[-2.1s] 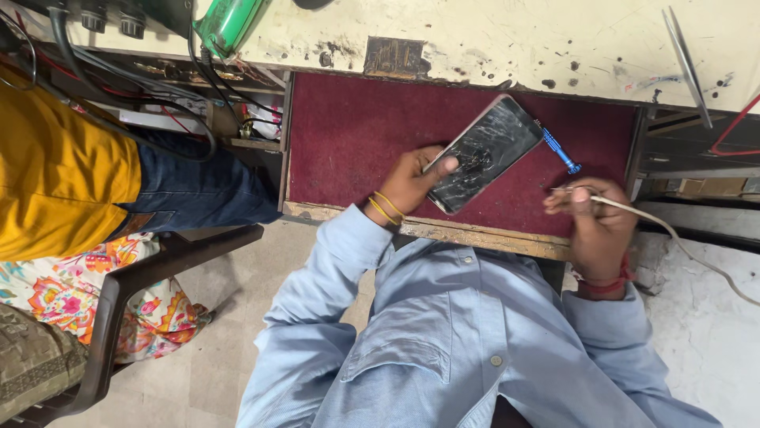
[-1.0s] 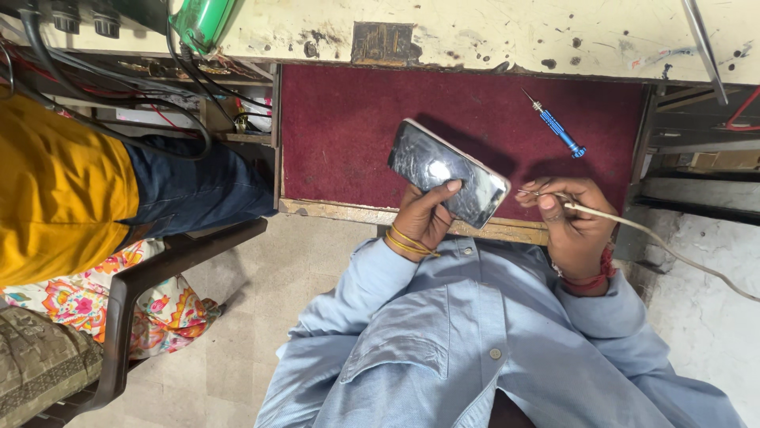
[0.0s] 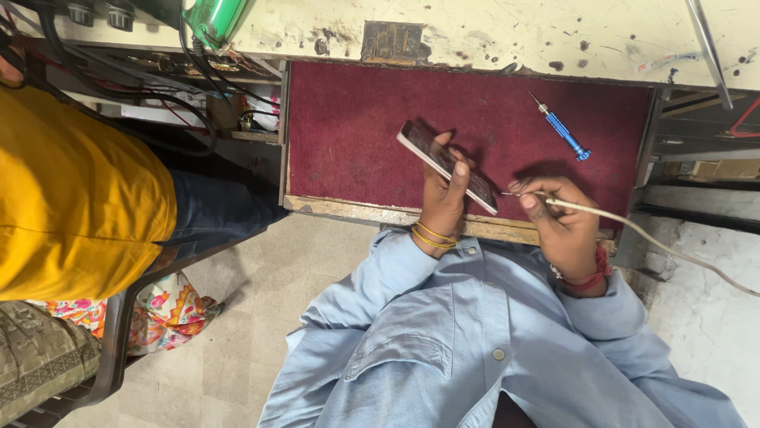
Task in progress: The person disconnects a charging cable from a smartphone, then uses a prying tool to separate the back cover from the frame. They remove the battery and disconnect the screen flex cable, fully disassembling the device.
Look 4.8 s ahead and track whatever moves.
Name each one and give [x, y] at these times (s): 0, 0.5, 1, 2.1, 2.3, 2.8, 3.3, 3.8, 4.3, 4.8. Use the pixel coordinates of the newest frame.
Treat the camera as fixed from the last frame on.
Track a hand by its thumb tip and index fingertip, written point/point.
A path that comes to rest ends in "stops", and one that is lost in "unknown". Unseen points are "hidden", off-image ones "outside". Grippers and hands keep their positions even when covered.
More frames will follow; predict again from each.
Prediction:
smartphone with cracked screen: [446, 168] [454, 170] [448, 171] [431, 146] [424, 151] [419, 154] [418, 144] [423, 140] [427, 139] [428, 137]
rose-gold phone back cover: hidden hidden hidden hidden hidden [418, 143] [420, 133] [426, 128] stops
white cable with pin tip: [641, 232] [633, 271] [603, 298] [683, 286] [666, 384] stops
left hand: [464, 164]/[449, 135] [486, 169]/[450, 147] [491, 167]/[450, 153] [457, 148]/[425, 109] [463, 157]/[415, 113] [466, 167]/[384, 119] [456, 159]/[387, 110] [458, 151]/[394, 103] [462, 153]/[400, 104] [461, 153]/[404, 102]
right hand: [523, 197]/[523, 190] [505, 208]/[511, 199] [496, 208]/[499, 201] [592, 246]/[601, 243] [656, 235]/[655, 234] [447, 206]/[445, 190] [441, 199]/[441, 187] [445, 194]/[447, 185] [444, 197]/[445, 190] [448, 200]/[449, 190]

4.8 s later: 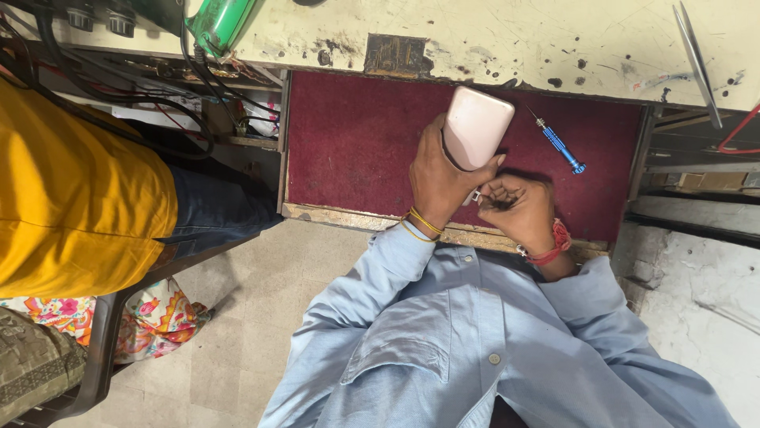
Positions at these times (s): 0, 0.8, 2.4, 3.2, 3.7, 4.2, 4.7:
smartphone with cracked screen: [470, 144] [467, 146] [434, 153] [456, 171] [443, 173] [454, 203] [441, 225]
rose-gold phone back cover: [474, 134] [471, 137] [436, 143] [459, 163] [445, 168] [454, 207] hidden
small SIM card tray: [475, 196] [475, 197] [479, 198] [601, 66] outside hidden hidden
left hand: [502, 159]/[448, 112] [497, 158]/[442, 113] [461, 166]/[410, 120] [478, 194]/[435, 136] [462, 188]/[425, 140] [392, 179]/[448, 171] [460, 246]/[474, 172]

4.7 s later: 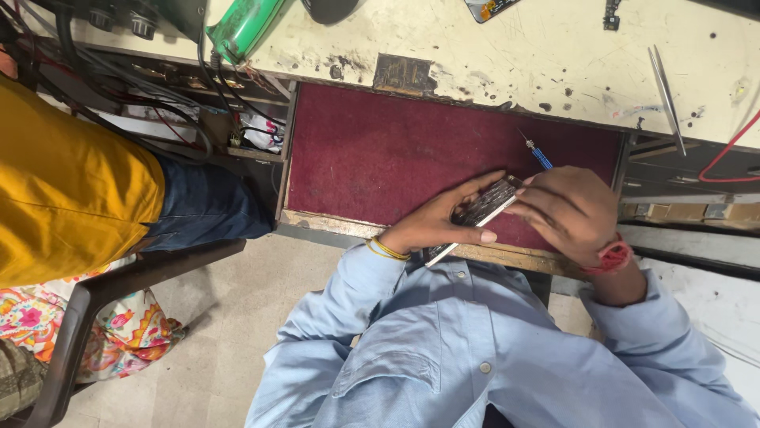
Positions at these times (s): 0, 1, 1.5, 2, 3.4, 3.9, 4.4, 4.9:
smartphone with cracked screen: [473, 221] [470, 226] [466, 231] [476, 232] [484, 235] [490, 233] [480, 241] [475, 251]
left hand: [493, 241]/[503, 173] [489, 231]/[496, 184] [478, 213]/[499, 190] [485, 218]/[502, 192] [495, 217]/[504, 196] [497, 218]/[507, 196] [490, 224]/[506, 201] [500, 233]/[507, 212]
right hand: [510, 212]/[521, 192] [490, 228]/[499, 209] [472, 243]/[484, 215] [456, 264]/[463, 240] [458, 282]/[453, 271] [464, 286]/[453, 277] [493, 249]/[489, 235] [507, 233]/[514, 214]

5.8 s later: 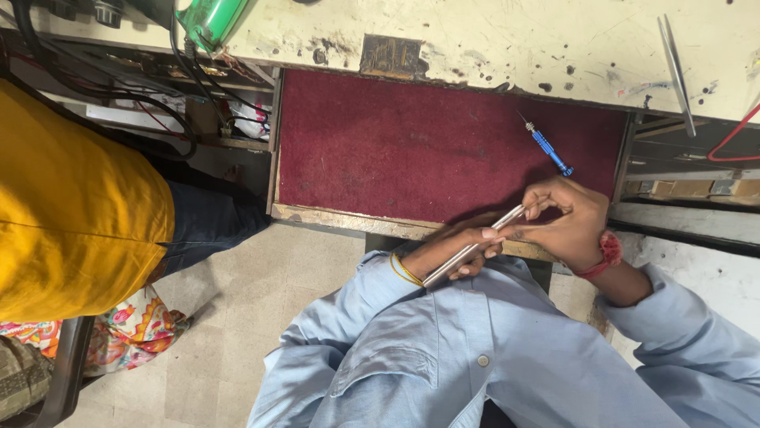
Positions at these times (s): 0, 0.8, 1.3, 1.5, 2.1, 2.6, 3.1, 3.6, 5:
smartphone with cracked screen: [473, 245] [461, 242] [467, 262] [465, 266] [465, 279] [457, 275] [454, 285] [458, 282] [443, 277]
rose-gold phone back cover: [475, 247] [464, 244] [469, 262] [467, 266] [467, 279] [458, 274] [455, 285] [458, 282] [443, 277]
left hand: [493, 231]/[514, 223] [471, 221]/[493, 232] [462, 214]/[508, 219] [457, 222]/[500, 217] [453, 240]/[489, 212] [441, 236]/[475, 222] [437, 251]/[469, 236] [436, 247]/[468, 230] [403, 252]/[436, 227]
right hand: [502, 228]/[527, 205] [485, 227]/[505, 196] [472, 247]/[485, 208] [481, 253]/[494, 217] [483, 261]/[505, 230] [473, 244]/[494, 227] [476, 252]/[491, 235] [477, 247]/[487, 239] [466, 303]/[473, 287]

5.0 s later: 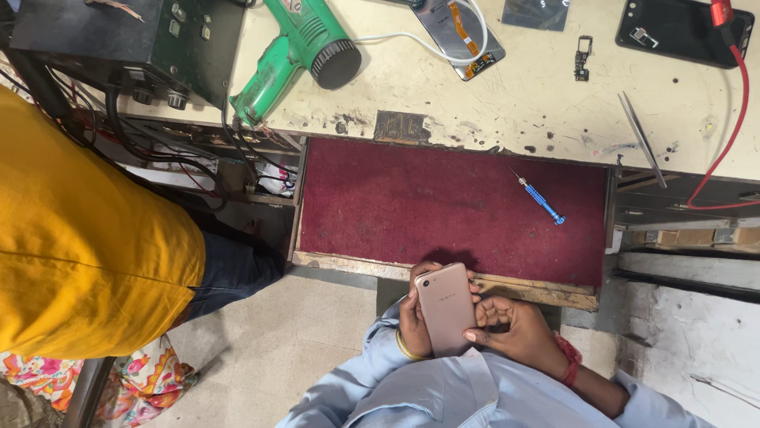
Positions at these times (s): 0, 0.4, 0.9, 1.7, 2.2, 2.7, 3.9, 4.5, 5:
smartphone with cracked screen: [446, 310] [438, 308] [460, 309] [468, 307] [464, 297] [447, 289] [444, 297] [460, 293] [428, 275]
rose-gold phone back cover: [446, 310] [438, 308] [460, 308] [470, 306] [465, 296] [450, 289] [454, 288] [466, 290] [445, 270]
left hand: [412, 286]/[438, 265] [401, 289]/[424, 265] [430, 273]/[451, 254] [442, 264]/[474, 255] [438, 255]/[476, 249] [427, 248]/[454, 242] [460, 271]/[470, 255] [470, 260]/[484, 262] [439, 233]/[466, 244]
right hand: [469, 335]/[475, 322] [466, 342]/[476, 329] [457, 293]/[464, 257] [474, 299]/[489, 257] [469, 293]/[486, 252] [452, 284]/[466, 247] [436, 345]/[425, 325] [435, 343]/[430, 334] [429, 337]/[417, 328]

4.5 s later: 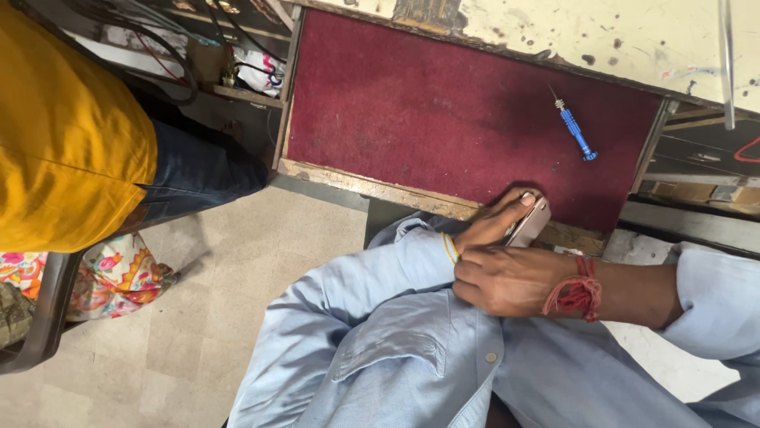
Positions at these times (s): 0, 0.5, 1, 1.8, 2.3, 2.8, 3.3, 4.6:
smartphone with cracked screen: [513, 238] [482, 212] [455, 151] [417, 152] [423, 152] [479, 151] [494, 149] outside
rose-gold phone back cover: [522, 234] [507, 209] [478, 139] [504, 108] [499, 76] [481, 84] stops
left hand: [530, 198]/[542, 201] [500, 158]/[533, 176] [433, 101]/[442, 80] [385, 115]/[391, 86] [386, 117]/[393, 90] [442, 133]/[437, 98] [450, 168]/[465, 98] [369, 17]/outside
right hand: [480, 296]/[474, 284] [479, 290]/[464, 278] [480, 195]/[483, 162] [538, 126]/[539, 90] [504, 140]/[498, 122] [488, 199]/[504, 122] [509, 189]/[515, 121] [436, 38]/outside

